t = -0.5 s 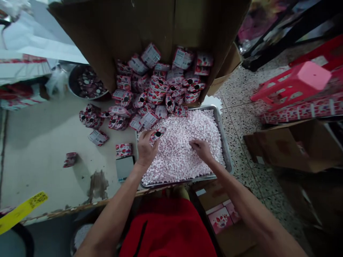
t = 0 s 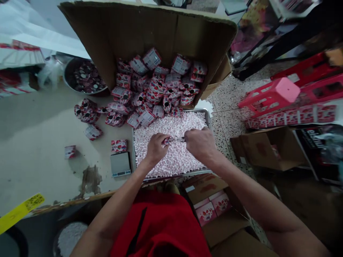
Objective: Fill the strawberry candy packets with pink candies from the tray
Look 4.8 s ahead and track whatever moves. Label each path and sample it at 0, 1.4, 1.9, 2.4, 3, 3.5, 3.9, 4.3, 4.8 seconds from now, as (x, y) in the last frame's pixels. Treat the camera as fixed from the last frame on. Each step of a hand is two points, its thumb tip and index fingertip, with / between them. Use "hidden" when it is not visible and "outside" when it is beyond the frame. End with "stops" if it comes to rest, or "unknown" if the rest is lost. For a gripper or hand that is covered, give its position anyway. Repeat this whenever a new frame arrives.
narrow metal scoop: (178, 139) (173, 148) (203, 145) (195, 142) (172, 140) (169, 142) (198, 139) (180, 139) (181, 142)
strawberry candy packet: (167, 141) (165, 149) (166, 143) (58, 181) (62, 177) (65, 173) stops
strawberry candy packet: (71, 151) (71, 151) (71, 151) (71, 151) (118, 147) (156, 143) (159, 141) (152, 145) (167, 144)
left hand: (167, 144)/(170, 137) (166, 152)/(168, 145) (166, 149)/(166, 140) (66, 180)/(55, 183) unknown
right hand: (185, 136)/(184, 141) (182, 144)/(181, 148) (214, 148)/(215, 149) (197, 143)/(199, 143) (175, 140)/(177, 139) (177, 140)/(175, 141) (208, 138)/(207, 139) (180, 138)/(179, 138) (191, 138)/(189, 140)

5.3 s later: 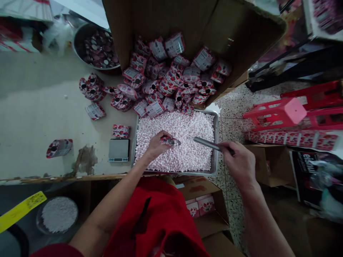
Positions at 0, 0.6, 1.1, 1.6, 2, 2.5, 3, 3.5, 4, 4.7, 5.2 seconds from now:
narrow metal scoop: (207, 143) (204, 146) (181, 140) (184, 136) (189, 140) (186, 142) (184, 141) (204, 141) (181, 140) (183, 141) (189, 138)
strawberry candy packet: (170, 141) (63, 121) (65, 118) stops
strawberry candy packet: (95, 111) (95, 111) (94, 111) (167, 134) (174, 140) (167, 140) (171, 141) (160, 146) (88, 116) stops
strawberry candy packet: (128, 91) (128, 91) (128, 91) (128, 91) (128, 91) (128, 91) (128, 91) (128, 91) (128, 91) (128, 91) (147, 116)
left hand: (174, 147)/(173, 139) (70, 119)/(60, 121) (97, 115)/(92, 107) (163, 140)/(173, 131) (173, 146)/(181, 138) (167, 144)/(169, 137) (169, 145)/(174, 139) (160, 148)/(160, 142) (92, 117)/(84, 109) (107, 89)/(115, 81) (146, 114)/(144, 113)
right hand: (219, 147)/(215, 147) (211, 149)/(211, 149) (181, 140)/(180, 139) (197, 137)/(193, 137) (203, 140)/(198, 143) (189, 141)/(187, 143) (193, 139)/(191, 141) (215, 146)/(214, 146) (182, 141)/(182, 141) (191, 144)/(190, 144) (199, 142)/(197, 142)

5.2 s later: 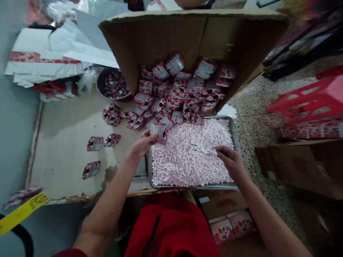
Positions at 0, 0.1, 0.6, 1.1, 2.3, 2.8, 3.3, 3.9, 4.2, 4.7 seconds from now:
narrow metal scoop: (204, 149) (203, 150) (202, 149) (218, 148) (197, 154) (225, 158) (198, 151) (203, 150) (196, 153) (197, 150)
strawberry candy packet: (159, 133) (169, 143) (188, 149) (184, 148) (183, 154) (124, 141) (123, 132) stops
strawberry candy packet: (167, 122) (167, 122) (167, 122) (167, 122) (167, 122) (167, 122) (167, 123) (183, 147) (183, 151) (173, 144)
left hand: (157, 132)/(155, 131) (168, 142)/(167, 144) (182, 143)/(187, 153) (184, 152)/(183, 145) (185, 158)/(185, 151) (131, 141)/(124, 138) (169, 130)/(164, 117) (188, 154)/(181, 141) (189, 154)/(182, 145) (175, 147)/(176, 141)
right hand: (215, 153)/(214, 152) (217, 151)/(215, 152) (213, 148)/(208, 148) (227, 148)/(224, 149) (208, 152)/(204, 154) (234, 160)/(232, 161) (200, 151)/(197, 150) (215, 147)/(209, 148) (210, 152)/(205, 154) (202, 149)/(200, 149)

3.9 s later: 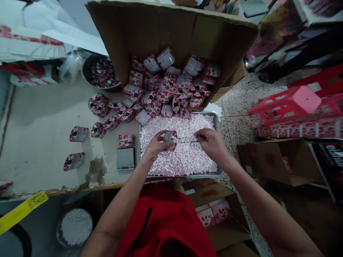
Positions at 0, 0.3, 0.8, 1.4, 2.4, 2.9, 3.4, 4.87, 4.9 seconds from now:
narrow metal scoop: (187, 139) (181, 142) (184, 143) (185, 143) (192, 141) (187, 140) (187, 135) (173, 141) (172, 142)
strawberry candy packet: (170, 138) (170, 141) (161, 135) (168, 144) (86, 168) (88, 159) stops
strawberry candy packet: (176, 106) (176, 106) (176, 106) (176, 106) (176, 106) (175, 104) (170, 136) (163, 142) (163, 142)
left hand: (174, 143)/(168, 132) (175, 143)/(169, 136) (162, 137)/(164, 133) (172, 148)/(173, 139) (92, 161)/(81, 165) (179, 108)/(172, 102) (168, 139)/(175, 132) (162, 146)/(165, 139) (162, 147)/(165, 140)
right hand: (198, 137)/(193, 138) (193, 140)/(189, 143) (189, 141)/(186, 142) (197, 141)/(194, 141) (196, 140)/(195, 142) (191, 142)/(188, 140) (202, 134)/(196, 133) (184, 138)/(180, 139) (182, 138)/(178, 140)

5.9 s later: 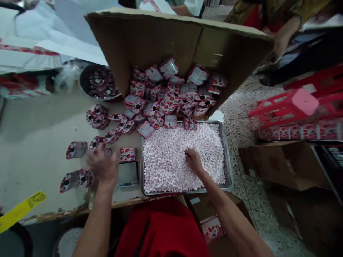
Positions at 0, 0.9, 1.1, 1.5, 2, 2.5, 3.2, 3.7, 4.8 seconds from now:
narrow metal scoop: (186, 155) (201, 157) (188, 154) (182, 152) (204, 129) (185, 148) (201, 153) (221, 162) (188, 159)
strawberry candy packet: (190, 124) (180, 155) (177, 155) (173, 154) (169, 153) (167, 152) (175, 160) (147, 167) (97, 176)
left hand: (121, 150)/(113, 143) (177, 146)/(179, 149) unknown
right hand: (188, 156)/(184, 155) (215, 159)/(208, 157) (201, 153)/(196, 154) (196, 152)/(191, 152) (204, 129)/(203, 131) (199, 146)/(193, 145) (215, 154)/(212, 155) (232, 166)/(228, 164) (200, 162)/(197, 159)

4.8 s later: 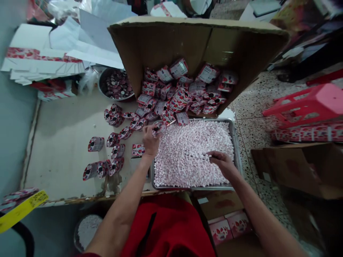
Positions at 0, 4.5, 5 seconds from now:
narrow metal scoop: (197, 155) (227, 162) (210, 158)
strawberry candy packet: (158, 129) hidden (174, 159)
right hand: (209, 158)/(206, 155) (236, 168)/(232, 165) (223, 164)/(219, 159)

